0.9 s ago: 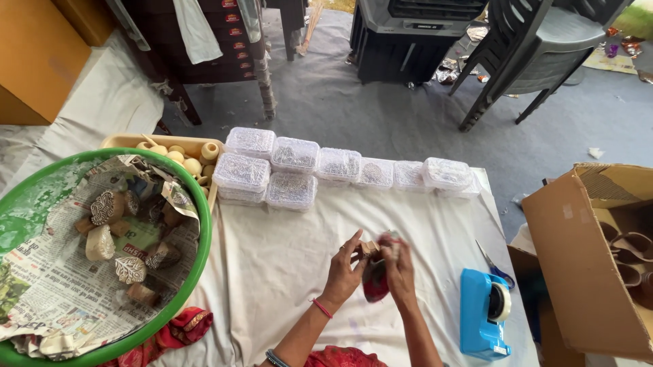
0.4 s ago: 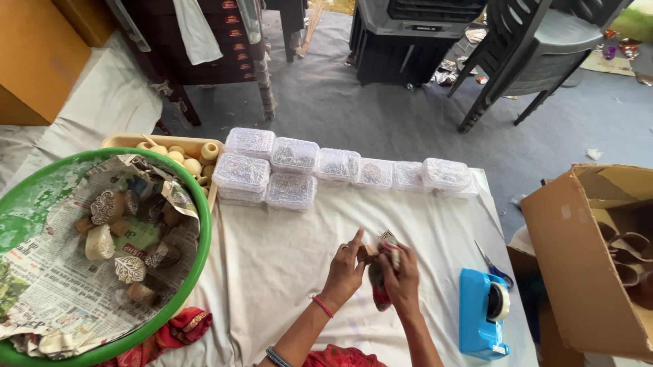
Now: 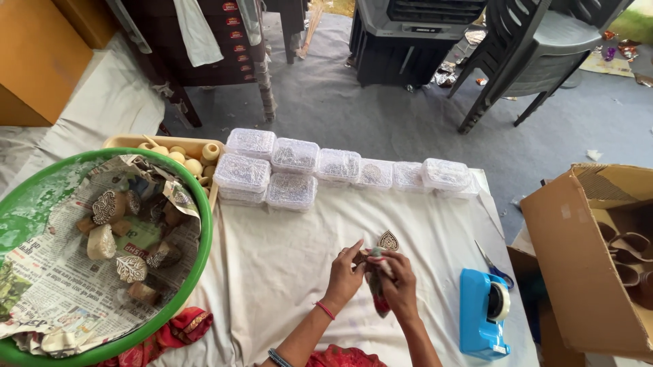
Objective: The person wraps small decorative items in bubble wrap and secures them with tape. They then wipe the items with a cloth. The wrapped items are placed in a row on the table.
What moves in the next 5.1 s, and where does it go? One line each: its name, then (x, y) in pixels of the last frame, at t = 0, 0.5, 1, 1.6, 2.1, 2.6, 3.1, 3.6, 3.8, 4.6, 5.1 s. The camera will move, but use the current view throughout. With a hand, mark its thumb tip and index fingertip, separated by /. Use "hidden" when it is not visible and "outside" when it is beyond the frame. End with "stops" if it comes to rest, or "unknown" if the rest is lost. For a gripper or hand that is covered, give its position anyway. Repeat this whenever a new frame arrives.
red patterned wiping cloth: (379, 284) (372, 298) (384, 283) (368, 297) (363, 295) (369, 297) (384, 300) (368, 303) (371, 304) (370, 293) (375, 295)
left hand: (364, 264)/(363, 236) (371, 266)/(371, 249) (371, 272)/(371, 245) (365, 260)/(362, 257) (362, 259)/(363, 251) (365, 260)/(361, 258) (369, 270)/(370, 257) (367, 264)/(361, 250) (366, 263)/(363, 253) (357, 253)/(354, 257) (352, 254)/(352, 246)
right hand: (379, 268)/(378, 256) (376, 265)/(378, 255) (386, 261)/(386, 252) (370, 268)/(375, 259) (364, 272)/(374, 260) (380, 264)/(382, 255) (375, 275)/(384, 262) (369, 270)/(380, 270) (371, 272)/(380, 270) (380, 271)/(384, 259) (387, 274)/(390, 263)

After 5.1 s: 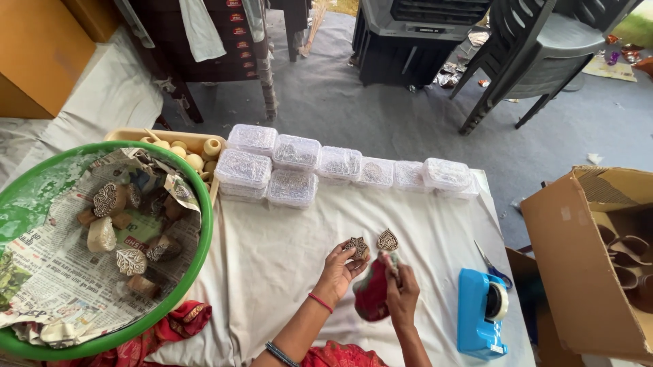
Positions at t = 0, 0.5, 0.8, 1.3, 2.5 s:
carved wooden printing block: (356, 248) (369, 248) (362, 245) (363, 250) (359, 250)
left hand: (352, 249)/(352, 242) (373, 262)/(364, 242) (366, 258)/(357, 237) (367, 261)/(359, 242) (355, 244)/(354, 238)

